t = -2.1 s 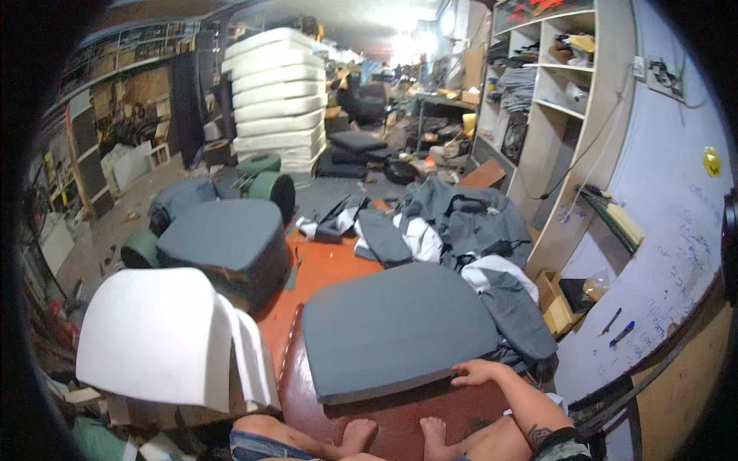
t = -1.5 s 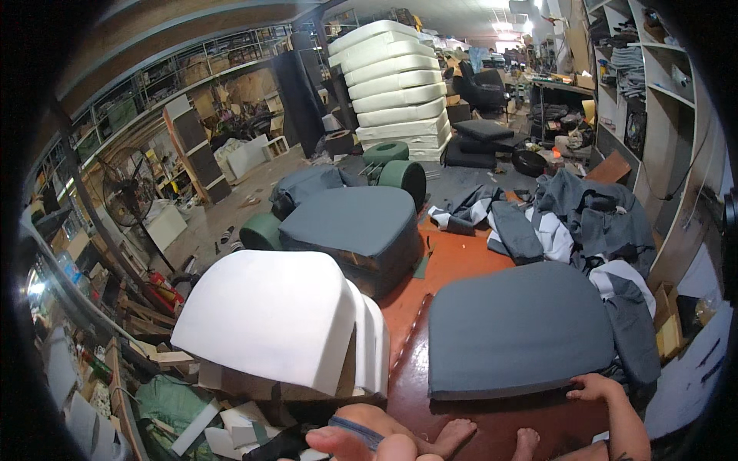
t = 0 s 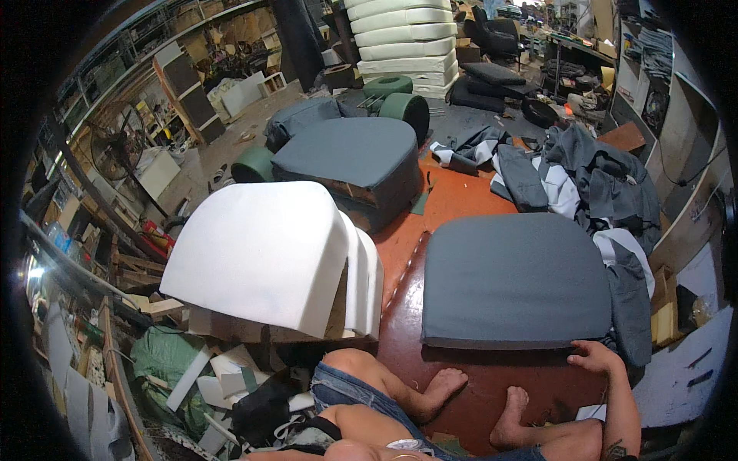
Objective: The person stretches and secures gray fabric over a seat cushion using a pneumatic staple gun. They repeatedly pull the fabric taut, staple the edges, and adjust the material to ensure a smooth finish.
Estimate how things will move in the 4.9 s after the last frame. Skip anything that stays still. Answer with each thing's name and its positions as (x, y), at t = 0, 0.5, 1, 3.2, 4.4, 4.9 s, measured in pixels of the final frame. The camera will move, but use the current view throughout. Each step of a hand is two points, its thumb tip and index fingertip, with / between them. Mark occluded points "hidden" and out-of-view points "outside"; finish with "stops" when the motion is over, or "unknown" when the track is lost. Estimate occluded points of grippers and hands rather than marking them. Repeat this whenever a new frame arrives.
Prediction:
left hand: outside/(213, 457) outside outside/(216, 460) (439, 285)/(476, 255) (531, 292)/(551, 290) outside
right hand: (569, 362)/(574, 344) (575, 359)/(579, 341) (571, 362)/(574, 344) (548, 359)/(556, 314) (608, 301)/(605, 296) (595, 354)/(595, 347)

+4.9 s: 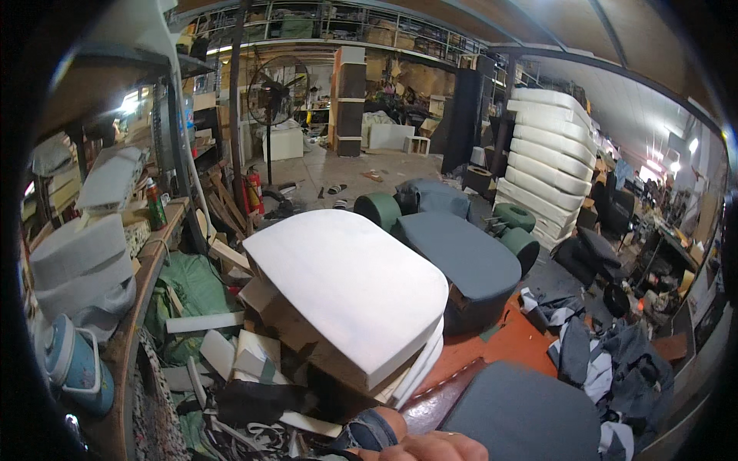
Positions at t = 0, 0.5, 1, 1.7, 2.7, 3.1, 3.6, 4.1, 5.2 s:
left hand: outside (559, 455)/outside outside (338, 458)/outside outside outside/(420, 441) outside/(429, 437) outside/(440, 435) outside

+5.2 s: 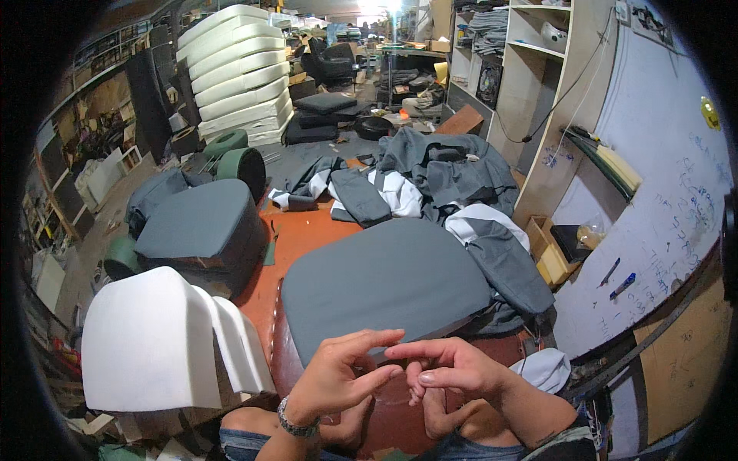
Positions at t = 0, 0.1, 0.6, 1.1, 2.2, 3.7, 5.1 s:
gray fabric-covered seat cushion: (384, 288) (384, 288) (384, 288) (384, 288) (384, 288) (374, 294) (384, 236)
left hand: (392, 367)/(396, 330) (394, 365)/(400, 337) (387, 354)/(389, 336) (305, 341)/(286, 286) (182, 359)/(189, 335) (253, 349)/(246, 341) (397, 201)/(411, 156)
right hand: (419, 378)/(384, 353) (424, 380)/(387, 352) (438, 366)/(383, 346) (478, 325)/(434, 298) (520, 276)/(518, 263) (486, 284)/(488, 284) (469, 369)/(468, 359)

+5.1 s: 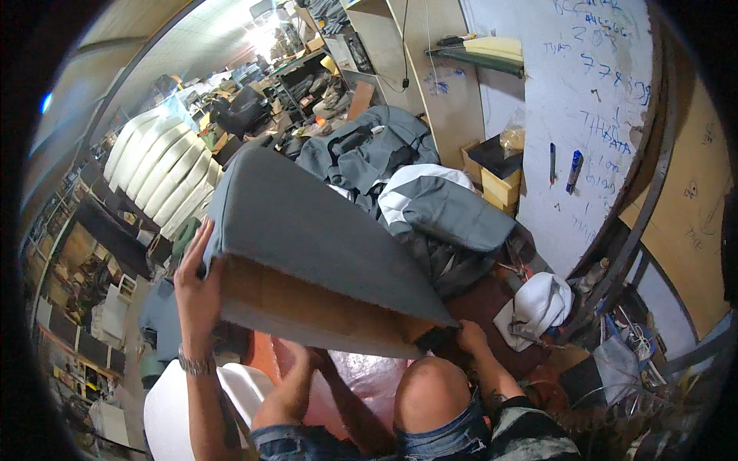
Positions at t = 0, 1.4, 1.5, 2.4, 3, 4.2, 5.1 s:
gray fabric-covered seat cushion: (311, 254) (329, 340) (331, 338) (294, 363) (307, 348) (373, 321) (324, 295)
left hand: (217, 259)/(209, 222) (275, 448)/(275, 444) (290, 453)/(285, 445) (302, 440)/(296, 429) (293, 424)/(310, 429) (347, 442)/(337, 434) (339, 405)/(311, 370)
right hand: (459, 332)/(457, 322) (462, 266)/(452, 256) (468, 272)/(461, 258) (306, 419)/(297, 419) (315, 428)/(307, 412) (393, 418)/(396, 426) (405, 290)/(406, 285)

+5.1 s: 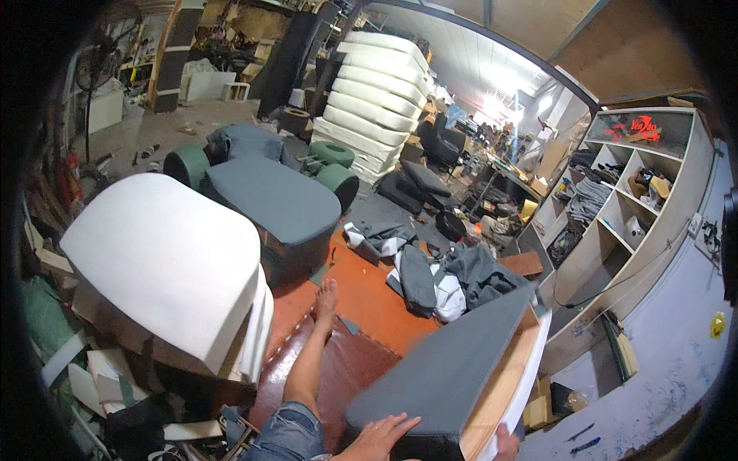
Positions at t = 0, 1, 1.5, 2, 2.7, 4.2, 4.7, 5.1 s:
gray fabric-covered seat cushion: (455, 380) (382, 366) (418, 395) (391, 400) (399, 391) (385, 397) (399, 392) (382, 394)
left hand: outside/(412, 421) (339, 385)/(349, 391) outside (341, 383)/(341, 402) (352, 389)/(343, 416) outside (378, 431)/(393, 414) outside
right hand: (500, 428)/(491, 423) outside (518, 440)/(495, 428) outside outside/(480, 453) outside (504, 459)/outside outside

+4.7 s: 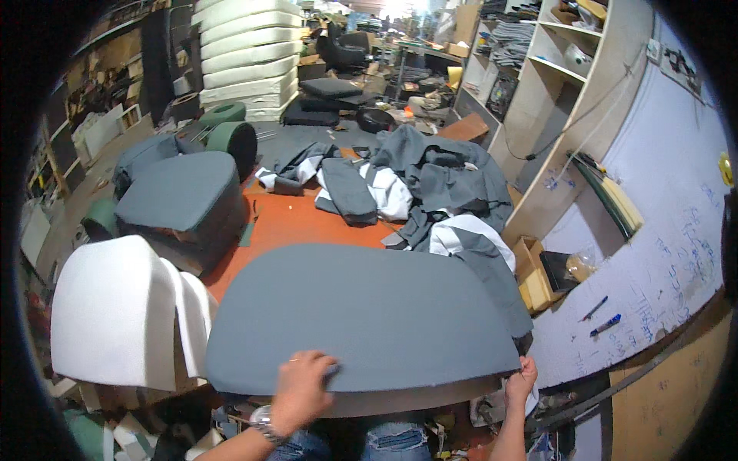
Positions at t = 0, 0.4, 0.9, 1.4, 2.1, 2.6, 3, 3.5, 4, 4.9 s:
gray fabric-covered seat cushion: (361, 323) (346, 331) (346, 331) (346, 331) (346, 331) (346, 331) (344, 326) (354, 321) (355, 319) (347, 319)
left hand: (324, 389)/(333, 364) outside outside outside outside outside (239, 398)/(207, 364) (337, 386)/(342, 374) (352, 391)/(339, 365) (338, 411)/(338, 410)
right hand: (511, 364)/(518, 369) outside (435, 458)/(439, 457) (423, 454)/(426, 448) outside (454, 437)/(456, 434) (473, 376)/(480, 370) (407, 392)/(410, 376) (370, 385)/(380, 368) (375, 414)/(377, 410)

